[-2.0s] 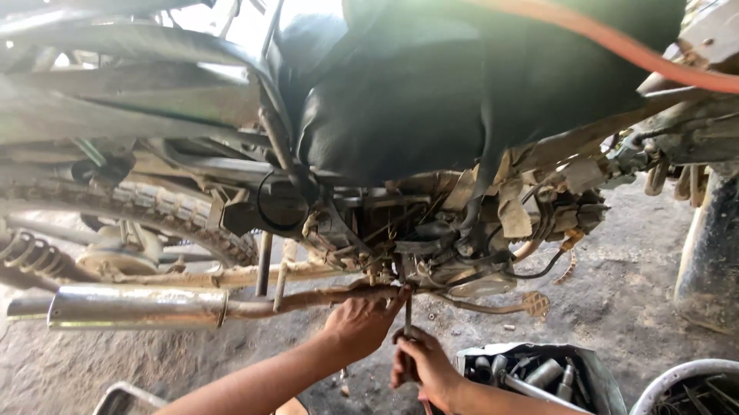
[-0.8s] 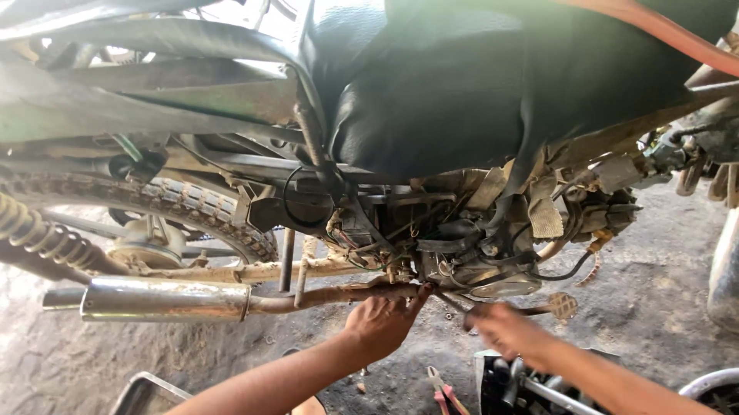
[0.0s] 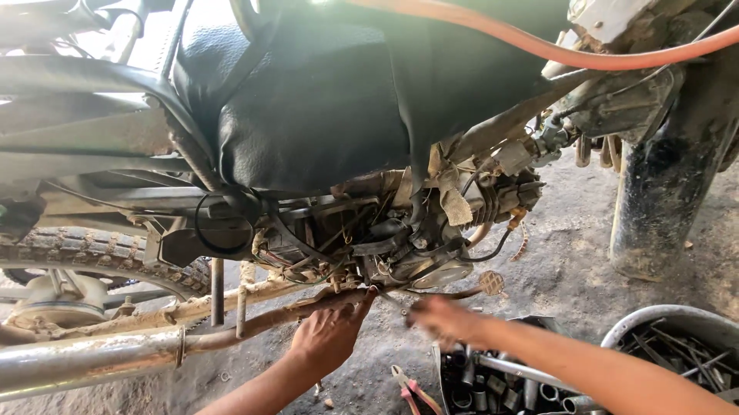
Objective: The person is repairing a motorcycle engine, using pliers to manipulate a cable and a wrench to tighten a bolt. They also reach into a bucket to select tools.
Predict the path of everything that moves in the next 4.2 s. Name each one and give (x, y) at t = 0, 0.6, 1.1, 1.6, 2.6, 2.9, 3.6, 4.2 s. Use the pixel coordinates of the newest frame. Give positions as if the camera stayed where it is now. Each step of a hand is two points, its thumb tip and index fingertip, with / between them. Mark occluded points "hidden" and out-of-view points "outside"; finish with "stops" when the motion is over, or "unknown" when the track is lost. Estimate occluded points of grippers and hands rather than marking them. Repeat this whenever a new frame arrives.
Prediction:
silver combination wrench: (406, 310) (356, 339) (409, 322) (381, 333) (407, 312) (368, 338) (384, 326) (397, 319)
right hand: (405, 326)/(416, 333) (346, 338)/(342, 353) (410, 343)/(411, 342) (372, 341)/(373, 350) (406, 316)/(411, 326) (354, 347)/(351, 347) (375, 333)/(371, 338) (393, 332)/(391, 338)

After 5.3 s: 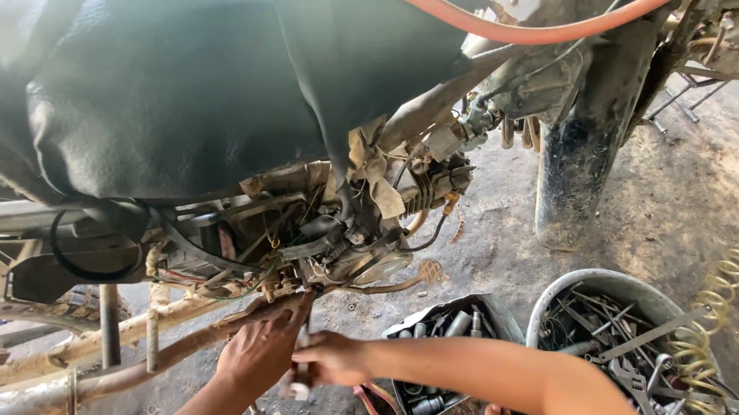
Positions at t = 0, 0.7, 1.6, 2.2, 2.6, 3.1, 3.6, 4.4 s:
silver combination wrench: (304, 346) (307, 349) (335, 327) (302, 344) (347, 324) (356, 305) (315, 342) (331, 332)
right hand: (294, 355)/(290, 360) (298, 363)/(293, 364) (331, 340)/(335, 343) (293, 349)/(292, 354) (344, 339)/(345, 348) (343, 341)/(349, 349) (299, 361)/(299, 371) (322, 345)/(326, 348)

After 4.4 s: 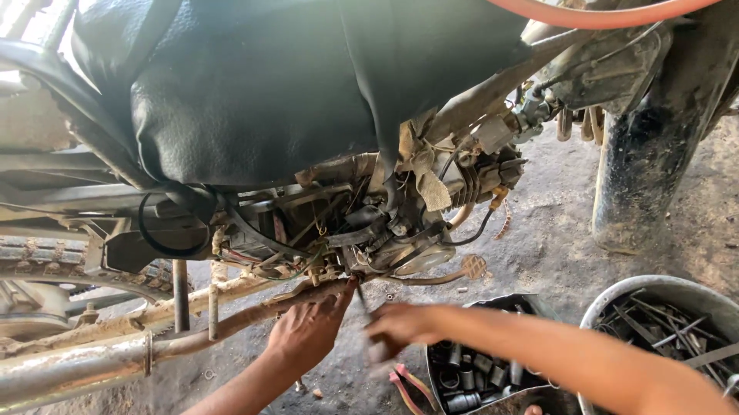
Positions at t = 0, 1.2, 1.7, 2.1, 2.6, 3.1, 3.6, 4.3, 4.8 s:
silver combination wrench: (369, 318) (346, 326) (394, 302) (335, 329) (334, 331) (346, 335) (336, 330) (337, 328) (390, 304)
left hand: (323, 321)/(350, 276) (323, 326)/(348, 280) (323, 324)/(350, 279) (324, 332)/(345, 274) (318, 338)/(349, 277) (326, 335)/(357, 283) (324, 333)/(347, 281) (321, 326)/(351, 279) (321, 322)/(351, 280)
right hand: (361, 330)/(365, 334) (337, 332)/(338, 346) (389, 312)/(396, 325) (327, 325)/(325, 334) (327, 335)/(319, 345) (335, 339)/(331, 346) (323, 334)/(319, 343) (328, 337)/(322, 333) (387, 309)/(394, 320)

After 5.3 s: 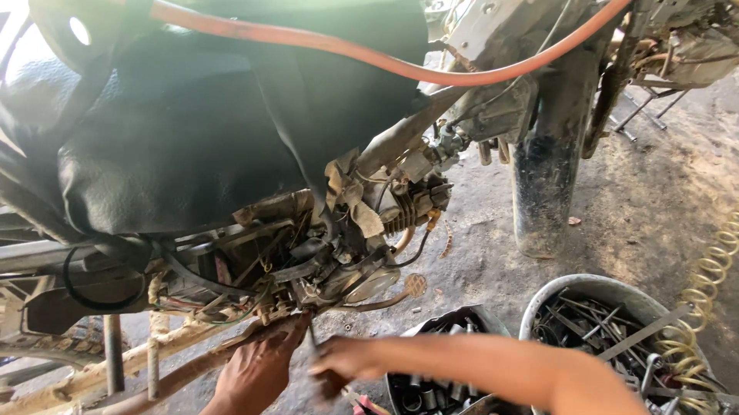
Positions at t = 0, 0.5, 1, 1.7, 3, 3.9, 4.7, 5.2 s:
silver combination wrench: (316, 353) (306, 362) (348, 330) (347, 328) (338, 341) (349, 345) (346, 336) (344, 332)
left hand: (274, 359)/(305, 309) (276, 365)/(304, 314) (275, 360)/(302, 310) (275, 355)/(302, 306) (275, 363)/(302, 315) (276, 365)/(301, 316) (270, 367)/(294, 311) (276, 371)/(299, 324)
right hand: (312, 365)/(318, 373) (300, 377)/(300, 377) (343, 332)/(354, 347) (341, 337)/(350, 344) (337, 362)/(347, 368) (353, 355)/(355, 361) (367, 337)/(360, 337) (359, 328)/(342, 332)

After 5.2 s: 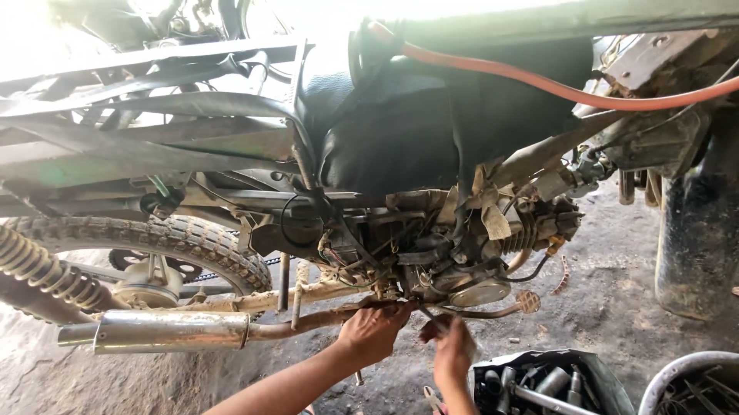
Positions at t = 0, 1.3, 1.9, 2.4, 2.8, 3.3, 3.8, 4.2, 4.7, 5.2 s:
silver combination wrench: (439, 324) (428, 340) (448, 319) (438, 327) (416, 343) (444, 322) stops
right hand: (454, 326)/(437, 324) (422, 340)/(424, 326) (452, 326)/(440, 317) (448, 333)/(436, 325) (405, 344)/(407, 331) (452, 321)/(445, 318) (458, 318)/(449, 323) (445, 328)/(441, 325) (440, 326)/(434, 320) (442, 321)/(434, 316)

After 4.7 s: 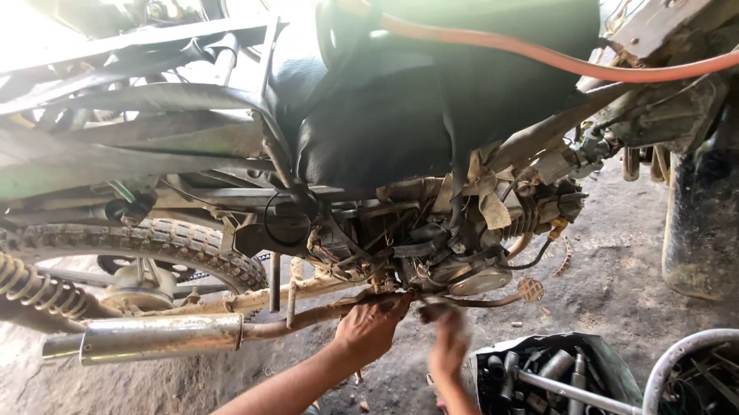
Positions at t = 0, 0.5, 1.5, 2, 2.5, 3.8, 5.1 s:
silver combination wrench: (441, 308) (443, 306) (441, 313) (424, 324) (416, 325) (450, 302) (418, 324)
right hand: (439, 314)/(433, 307) (441, 309)/(433, 304) (440, 316)/(430, 313) (428, 321)/(426, 317) (422, 325)/(417, 322) (457, 306)/(447, 304) (422, 321)/(416, 319)

